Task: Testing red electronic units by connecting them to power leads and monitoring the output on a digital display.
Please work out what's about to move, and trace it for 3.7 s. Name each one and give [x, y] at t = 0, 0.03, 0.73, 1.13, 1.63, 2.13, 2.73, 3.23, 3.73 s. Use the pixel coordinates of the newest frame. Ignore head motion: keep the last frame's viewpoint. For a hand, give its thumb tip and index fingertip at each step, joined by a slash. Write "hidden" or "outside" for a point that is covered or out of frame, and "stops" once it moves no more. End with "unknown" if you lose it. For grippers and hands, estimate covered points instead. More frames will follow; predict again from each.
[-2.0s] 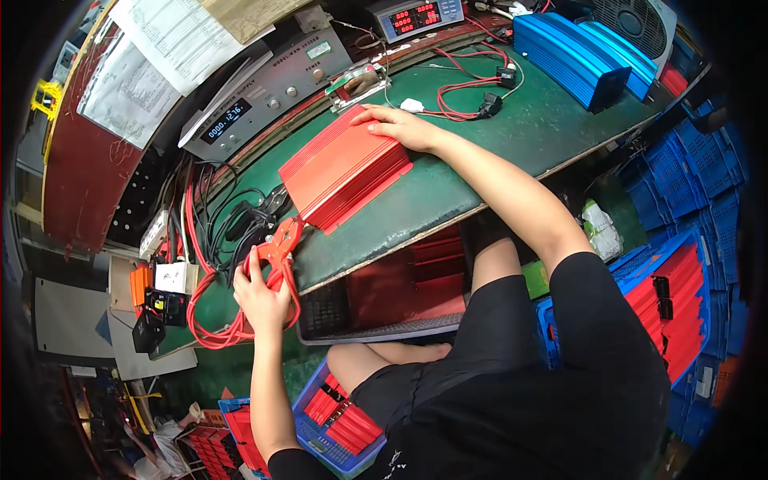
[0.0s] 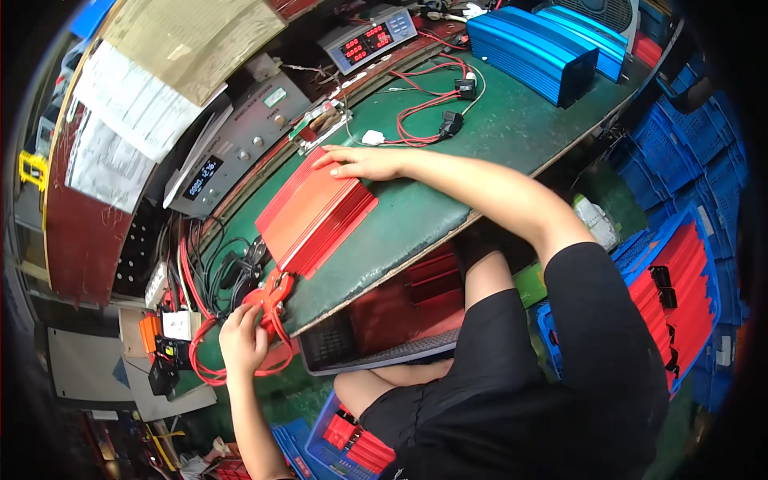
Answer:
red clamp with red cable: [271, 296] [272, 295] [254, 308] stops
white power plug: [373, 137] [373, 137] [378, 137] [368, 150] [371, 168] [365, 172] stops
left hand: [259, 321]/[256, 300] [255, 320]/[255, 303] [332, 164]/[329, 150] [337, 164]/[333, 169] [340, 160]/[340, 168] [347, 158]/[347, 165] [352, 156]/[349, 163] unknown
right hand: [336, 171]/[318, 162] [336, 173]/[316, 163] [383, 145]/[385, 136] [366, 164]/[363, 148] [369, 190]/[362, 168] stops

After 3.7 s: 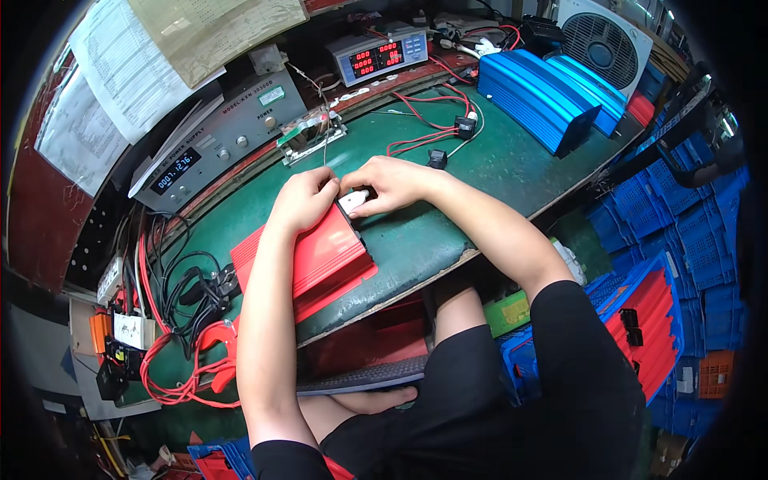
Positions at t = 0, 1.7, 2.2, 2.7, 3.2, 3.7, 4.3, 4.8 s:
white power plug: [354, 202] [351, 202] [351, 202] [351, 202] [351, 203] [365, 228] stops
right hand: [355, 217]/[345, 195] [355, 217]/[347, 198] [355, 217]/[346, 197] [354, 218]/[347, 199] [354, 217]/[347, 198] [366, 232]/[388, 237] [357, 232]/[378, 238] [361, 239]/[376, 243]

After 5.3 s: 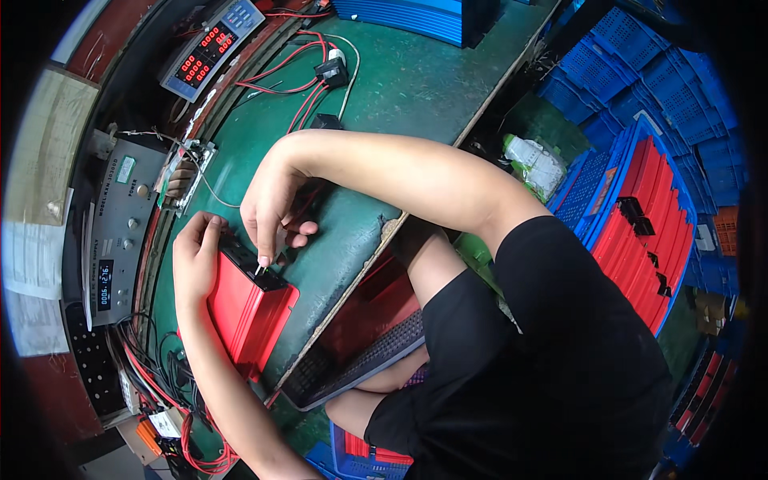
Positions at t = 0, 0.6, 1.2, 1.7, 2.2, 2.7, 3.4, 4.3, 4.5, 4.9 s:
white power plug: [264, 257] [262, 257] [250, 251] [253, 251] [253, 253] [253, 252] [254, 252] [251, 249] [253, 249] [256, 228]
right hand: [263, 271]/[291, 258] [261, 269]/[288, 260] [250, 262]/[278, 245] [253, 262]/[284, 237] [254, 261]/[282, 244] [253, 261]/[282, 234] [255, 262]/[283, 234] [253, 258]/[283, 237] [254, 258]/[285, 236] [254, 239]/[279, 228]

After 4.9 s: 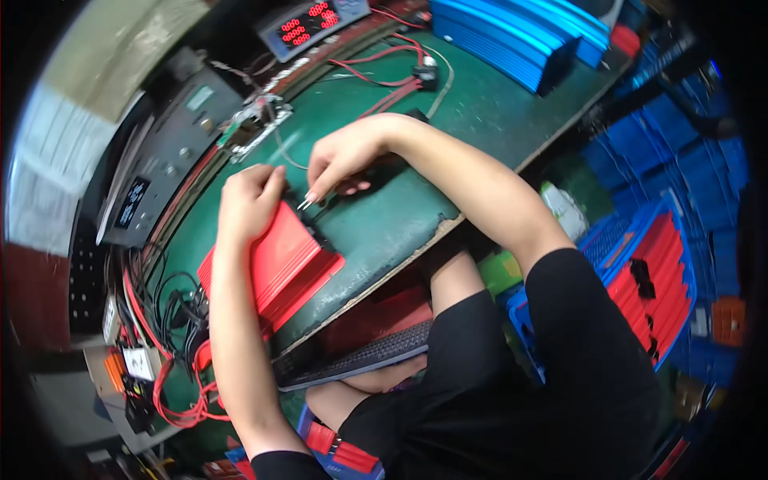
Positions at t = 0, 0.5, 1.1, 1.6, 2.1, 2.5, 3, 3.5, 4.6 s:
red metal inverter unit: [283, 262] [283, 262] [283, 262] [283, 262] [283, 262] [283, 262] [283, 262] [274, 250] [369, 393]
black clamp with black cable: [193, 308] [193, 308] [193, 308] [197, 313] [185, 313] [179, 285] stops
white power plug: [314, 196] [318, 139] [306, 142] [294, 138] [287, 141] [287, 142] [296, 139] [289, 142] [307, 160]
left hand: [282, 169]/[277, 182] [299, 203]/[278, 179] [185, 351]/[163, 307] [201, 346]/[170, 299] [187, 340]/[154, 297] [210, 374]/[197, 352] [222, 385]/[183, 358] [269, 283]/[235, 202] [342, 423]/[337, 405]
right hand: [312, 205]/[334, 204] [306, 152]/[312, 138] [297, 154]/[309, 139] [286, 149]/[302, 139] [281, 152]/[297, 143] [282, 155]/[298, 145] [286, 150]/[300, 140] [283, 155]/[297, 144] [388, 369]/[366, 376]

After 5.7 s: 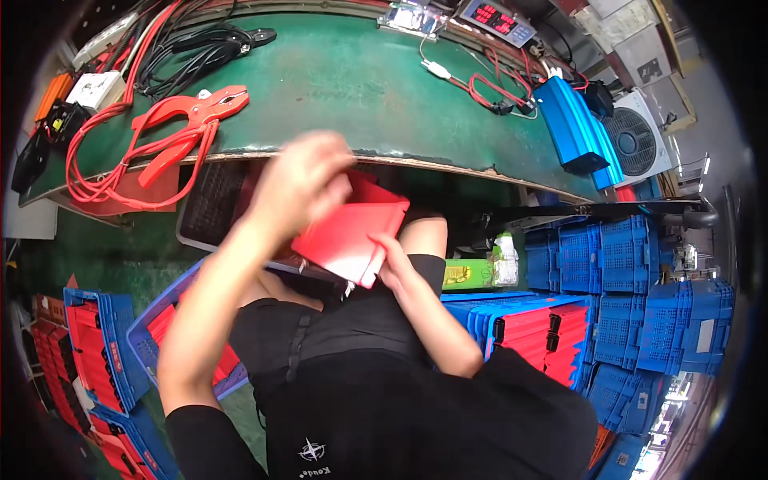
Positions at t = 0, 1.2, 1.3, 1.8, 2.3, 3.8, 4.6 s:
red metal inverter unit: [352, 234] [330, 249] [323, 227] [309, 261] hidden hidden hidden
red metal inverter unit: hidden hidden hidden hidden hidden [220, 343] [226, 327]
left hand: [341, 190]/[345, 155] [313, 118]/[307, 81] [319, 125]/[317, 88] [303, 135]/[309, 101] [309, 139]/[311, 103] [235, 349]/[231, 354] [250, 332]/[252, 334]
right hand: [369, 233]/[358, 226] [353, 258]/[351, 217] [343, 236]/[348, 204] [324, 263]/[325, 242] [315, 264]/[319, 256] [506, 102]/[489, 85] [514, 120]/[500, 102]

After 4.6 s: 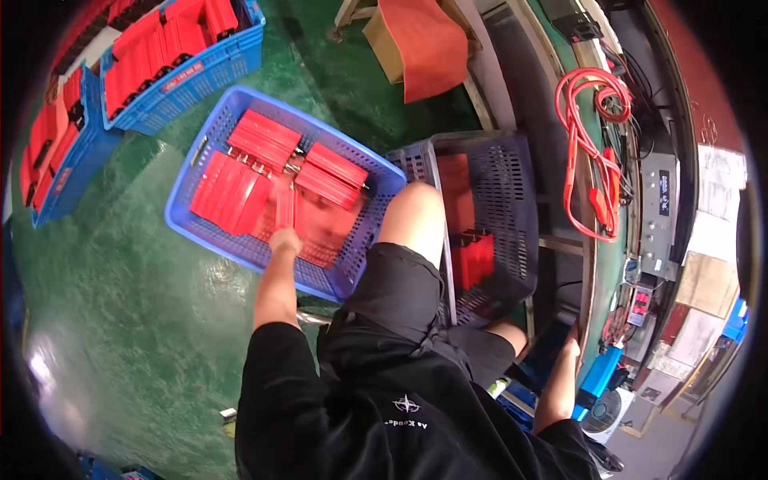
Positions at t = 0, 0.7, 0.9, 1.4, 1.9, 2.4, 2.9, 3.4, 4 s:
red metal inverter unit: [281, 206] [280, 234] [360, 242] [508, 358] [607, 322] [594, 281] [591, 276] [597, 263] [599, 261]
black clamp with black cable: [613, 174] [613, 174] [613, 174] [613, 174] [613, 174] [613, 174] [613, 174] [613, 174] [601, 151]
left hand: [294, 238]/[289, 238] [277, 245]/[263, 260] [340, 287]/[319, 308] [487, 364]/[475, 367] [496, 348]/[498, 345] [470, 333]/[470, 329] [476, 335]/[476, 332] [624, 149]/[625, 149] [577, 137]/[601, 120]
right hand: [587, 340]/[591, 324] [509, 275]/[501, 259] [469, 266]/[428, 252] [522, 373]/[525, 345] [597, 319]/[618, 308] [600, 300]/[606, 297] [605, 279]/[613, 265] [611, 264]/[628, 255] [612, 266]/[622, 253]

